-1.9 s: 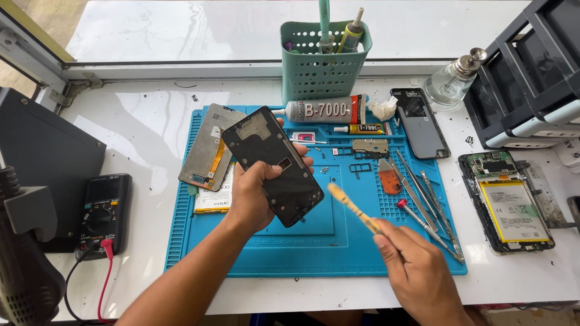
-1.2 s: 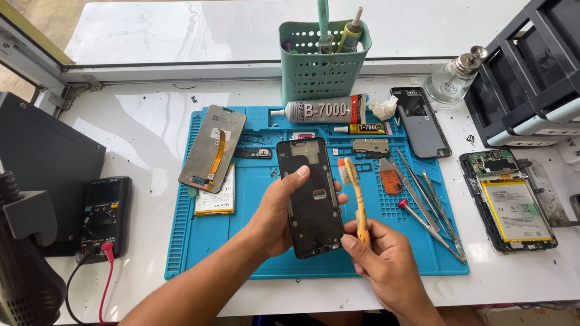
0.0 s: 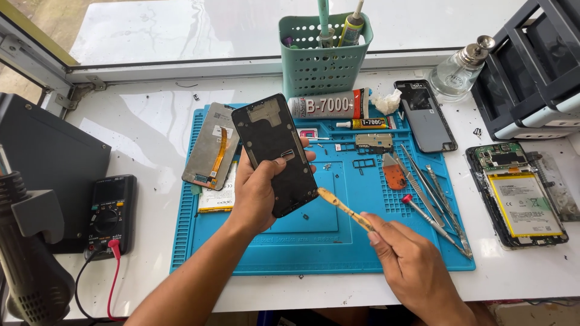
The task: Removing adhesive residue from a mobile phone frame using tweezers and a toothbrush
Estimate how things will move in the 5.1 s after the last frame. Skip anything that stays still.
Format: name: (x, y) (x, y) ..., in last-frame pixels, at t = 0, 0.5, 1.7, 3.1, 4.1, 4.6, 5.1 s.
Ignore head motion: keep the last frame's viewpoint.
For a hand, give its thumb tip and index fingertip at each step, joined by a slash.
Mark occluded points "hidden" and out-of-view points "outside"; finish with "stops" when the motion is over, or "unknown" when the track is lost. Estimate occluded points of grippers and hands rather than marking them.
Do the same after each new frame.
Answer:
black phone frame: (275, 155) (278, 158) (283, 161) (285, 165) (287, 164) (288, 166) (303, 177)
yellow toothbrush: (360, 220) (351, 231) (352, 233) (359, 232) (355, 242) (361, 235) (373, 218)
left hand: (283, 159)/(285, 134) (284, 160)/(286, 136) (288, 163)/(291, 138) (289, 166)/(298, 146) (292, 165)/(295, 142) (293, 169)/(303, 147) (305, 176)/(318, 157)
right hand: (372, 239)/(366, 210) (364, 248)/(355, 220) (364, 252)/(357, 224) (373, 251)/(365, 223) (370, 259)/(360, 229) (374, 255)/(365, 229) (385, 241)/(382, 211)

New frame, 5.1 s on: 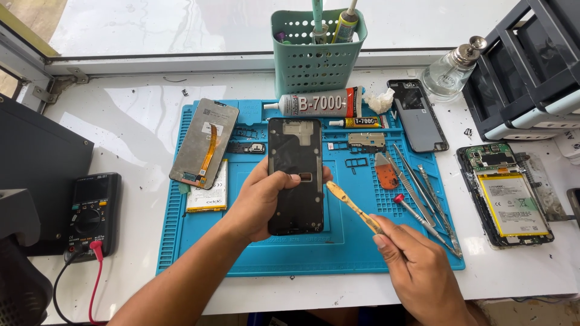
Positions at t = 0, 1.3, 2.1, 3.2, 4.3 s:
black phone frame: (295, 176) (274, 157) (294, 174) (304, 185) (296, 174)
yellow toothbrush: (365, 217) (345, 227) (359, 211) (364, 212) (362, 218)
left hand: (297, 176)/(311, 155) (280, 160)/(285, 135) (296, 177)/(308, 155) (304, 188)/(313, 165) (294, 178)/(300, 156)
right hand: (378, 241)/(374, 211) (359, 252)/(353, 224) (369, 235)/(369, 205) (374, 235)/(373, 204) (373, 241)/(369, 209)

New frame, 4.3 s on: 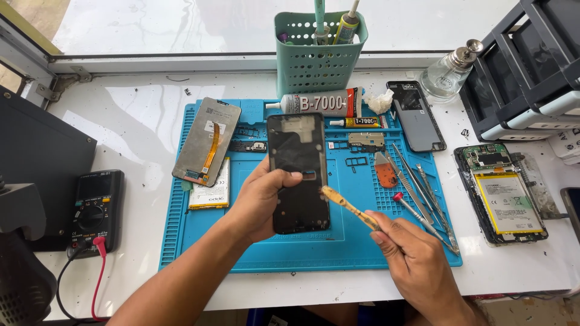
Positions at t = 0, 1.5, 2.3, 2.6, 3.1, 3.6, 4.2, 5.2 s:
black phone frame: (298, 173) (293, 169) (282, 162) stops
yellow toothbrush: (362, 216) (364, 228) (353, 232) (360, 229) (354, 227) stops
left hand: (297, 177)/(302, 156) (295, 172)/(296, 155) (284, 164)/(280, 142) (285, 164)/(282, 144) (286, 166)/(282, 142) (285, 162)/(281, 147) (293, 161)/(288, 151) (288, 158)/(284, 146)
right hand: (373, 239)/(370, 208) (379, 246)/(371, 218) (368, 252)/(359, 227) (374, 249)/(366, 223) (368, 250)/(361, 222) (362, 252)/(354, 226) (361, 254)/(353, 228) (366, 253)/(359, 227)

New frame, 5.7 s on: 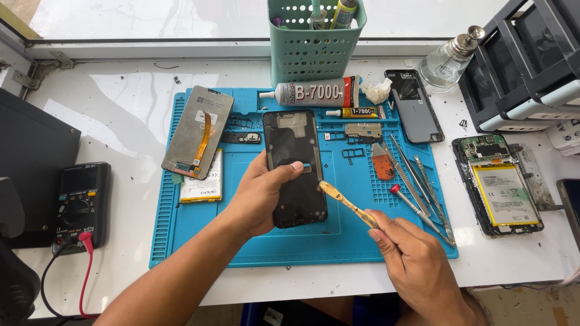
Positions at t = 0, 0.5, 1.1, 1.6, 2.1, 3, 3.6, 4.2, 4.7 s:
black phone frame: (295, 168) (311, 187) (276, 150) (307, 180) (320, 202) (315, 196) stops
yellow toothbrush: (360, 214) (375, 197) (350, 219) (367, 203) (388, 192) (378, 199) (373, 205) (447, 179) (448, 190)
left hand: (300, 164)/(300, 150) (316, 183)/(319, 169) (283, 148)/(280, 132) (313, 179)/(316, 163) (326, 202)/(335, 186) (322, 196)/(330, 179) (322, 197)/(331, 179) (323, 197)/(326, 181) (320, 190)/(324, 180)
right hand: (374, 235)/(369, 206) (383, 225)/(386, 198) (364, 242)/(359, 214) (378, 230)/(377, 200) (396, 220)/(400, 193) (388, 224)/(385, 198) (385, 229)/(382, 201) (445, 208)/(452, 184) (461, 214)/(460, 188)

